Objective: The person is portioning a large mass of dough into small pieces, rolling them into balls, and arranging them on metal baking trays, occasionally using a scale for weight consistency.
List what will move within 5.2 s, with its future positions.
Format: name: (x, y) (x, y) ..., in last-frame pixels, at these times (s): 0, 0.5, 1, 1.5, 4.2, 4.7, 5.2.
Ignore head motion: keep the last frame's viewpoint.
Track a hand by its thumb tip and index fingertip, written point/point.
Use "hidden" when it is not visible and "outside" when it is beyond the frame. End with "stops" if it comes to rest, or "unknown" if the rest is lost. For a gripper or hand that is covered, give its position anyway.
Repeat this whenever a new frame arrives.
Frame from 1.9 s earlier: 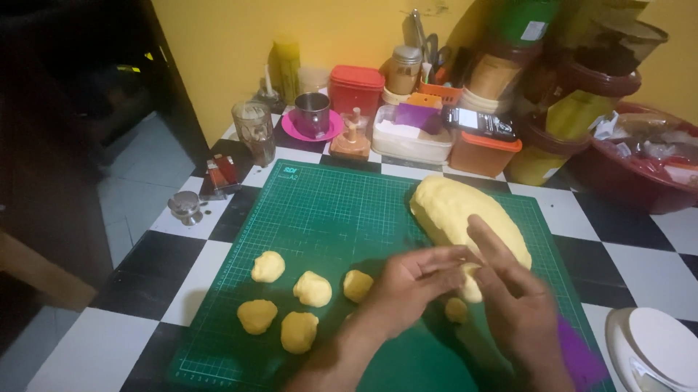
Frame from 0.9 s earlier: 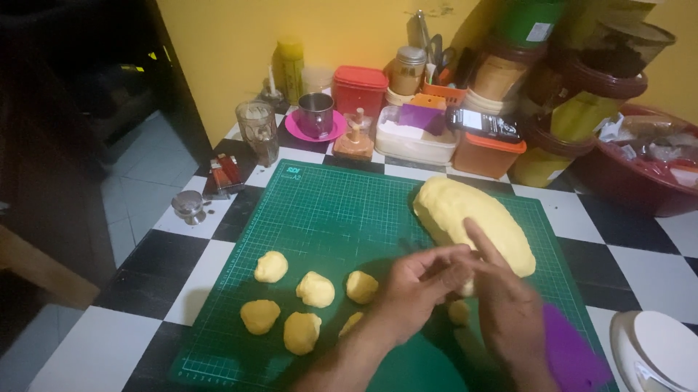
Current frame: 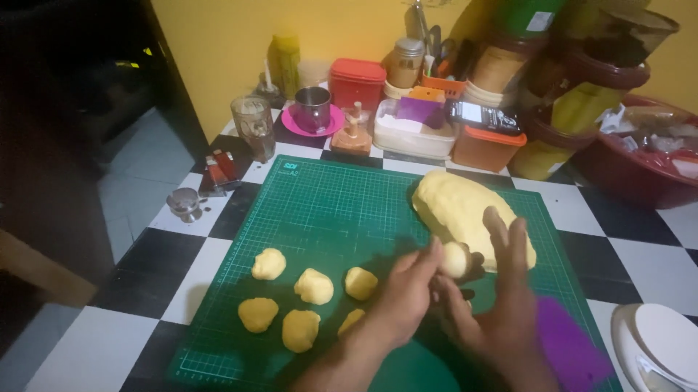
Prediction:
yellow dough ball: (454, 259) (470, 267) outside outside outside outside hidden
left hand: (435, 237)/(465, 257) (446, 247)/(482, 260) (472, 326)/(476, 304) (476, 333)/(476, 314) unknown
right hand: (443, 286)/(514, 222) (466, 286)/(529, 229) outside outside unknown

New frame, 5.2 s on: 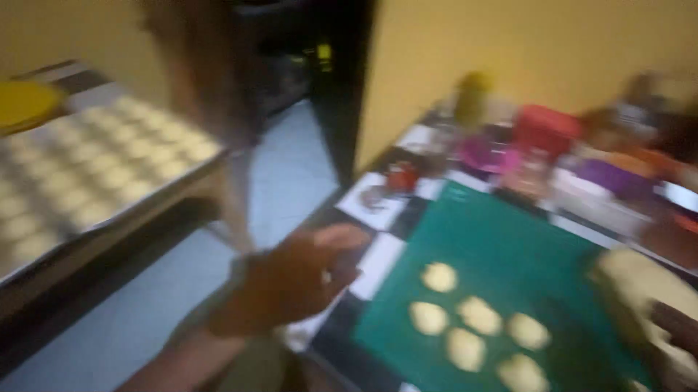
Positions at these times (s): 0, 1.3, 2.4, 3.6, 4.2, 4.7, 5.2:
yellow dough ball: (440, 277) (668, 343) (670, 355) (662, 385) (689, 376) (685, 383) outside
left hand: (352, 272)/(362, 239) outside outside/(685, 354) (668, 360)/(696, 390) outside outside outside
right hand: (663, 353)/(661, 309) outside outside outside outside outside/(677, 353) outside

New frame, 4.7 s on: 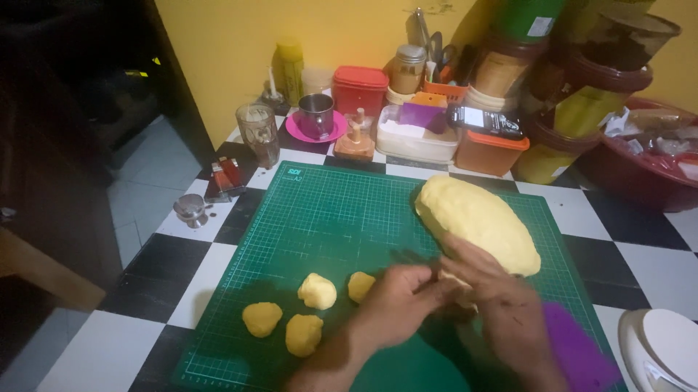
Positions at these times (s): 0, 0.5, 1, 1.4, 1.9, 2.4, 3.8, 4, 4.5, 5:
yellow dough ball: (456, 283) (460, 292) (457, 281) (444, 268) hidden hidden (589, 287) outside outside outside
left hand: (452, 275)/(455, 295) (458, 278)/(472, 273) (444, 269)/(464, 273) (449, 272)/(441, 243) (444, 259)/(454, 264) (458, 278)/(464, 264) (476, 319)/(468, 275) (489, 347)/(489, 291) (471, 310)/(472, 298) (467, 322)/(466, 277)
right hand: (458, 278)/(440, 261) (463, 277)/(473, 232) (464, 275)/(483, 233) (451, 276)/(444, 239) (455, 276)/(445, 240) (456, 279)/(491, 226) (593, 308)/(659, 241) outside outside outside

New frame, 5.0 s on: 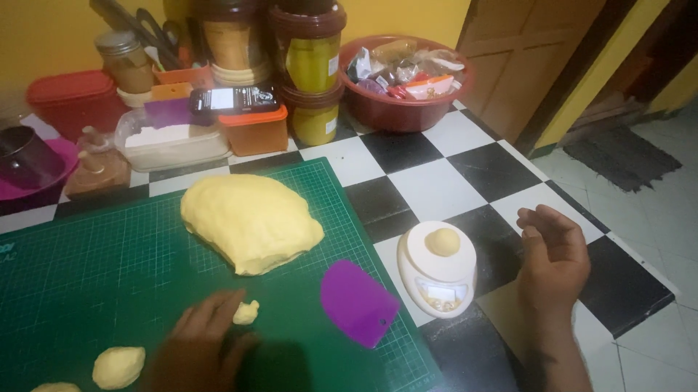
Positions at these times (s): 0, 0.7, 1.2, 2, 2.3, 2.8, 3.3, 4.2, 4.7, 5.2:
yellow dough ball: (443, 241) (441, 243) (300, 362) outside outside outside outside (219, 391) outside (359, 299)
purple plastic dough scraper: (358, 302) (358, 302) (358, 302) (355, 314) (311, 358) (299, 370) (327, 307) (357, 294) stops
left hand: (258, 335)/(247, 285) (258, 337)/(248, 287) (287, 370)/(300, 354) outside outside/(231, 391) outside/(221, 363) outside (207, 329)/(218, 309) (209, 322)/(214, 315) (258, 332)/(236, 316)
right hand: (529, 229)/(536, 208) (437, 254)/(450, 220) outside/(294, 319) (337, 358)/(351, 316) outside/(308, 327) outside/(281, 334) (288, 330)/(304, 271) outside/(205, 369) outside/(184, 391) (358, 311)/(351, 281)

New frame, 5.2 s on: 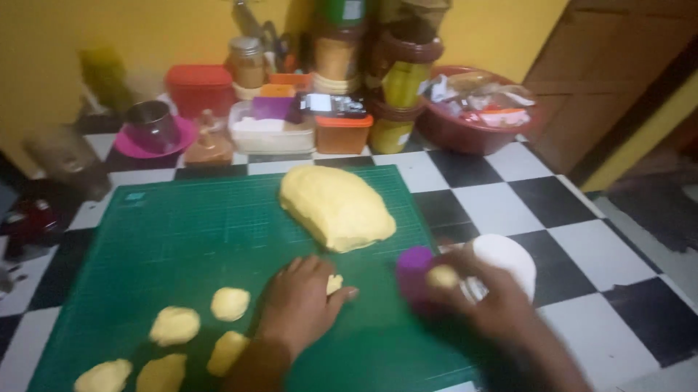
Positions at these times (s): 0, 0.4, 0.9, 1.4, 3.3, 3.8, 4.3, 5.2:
yellow dough ball: (442, 278) (508, 249) (513, 250) (511, 248) hidden hidden hidden hidden
yellow dough ball: (174, 326) (174, 326) (174, 326) (174, 326) (174, 326) (174, 326) (174, 326) (332, 265)
left hand: (353, 289)/(332, 276) (357, 285)/(342, 267) (359, 287)/(350, 263) (354, 284)/(349, 260) unknown
right hand: (442, 286)/(437, 261) (500, 259)/(512, 217) (593, 242)/(600, 226) (523, 260)/(533, 228) unknown

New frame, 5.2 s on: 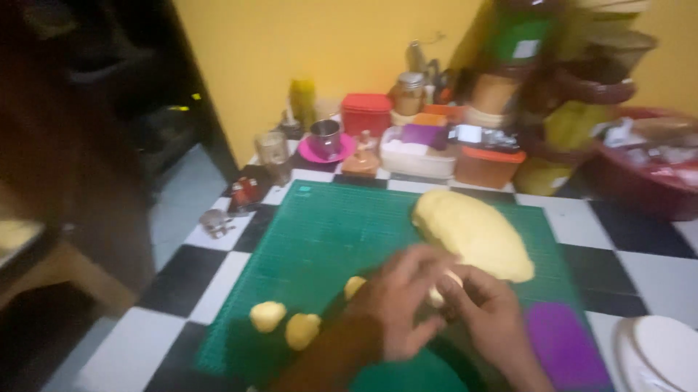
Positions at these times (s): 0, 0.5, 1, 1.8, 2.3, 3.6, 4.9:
yellow dough ball: (445, 286) (454, 276) (456, 280) (453, 281) (452, 276) (462, 301) (470, 302)
left hand: (441, 321)/(456, 261) (452, 298)/(446, 255) (439, 282)/(437, 266) (437, 287)/(447, 264) (435, 291)/(447, 247) (455, 314)/(475, 301) (449, 287)/(466, 285)
right hand: (444, 282)/(436, 281) (453, 271)/(455, 264) (452, 278)/(458, 268) (454, 288)/(470, 251) (445, 287)/(461, 251) (464, 280)/(456, 273) (469, 282)/(456, 274)

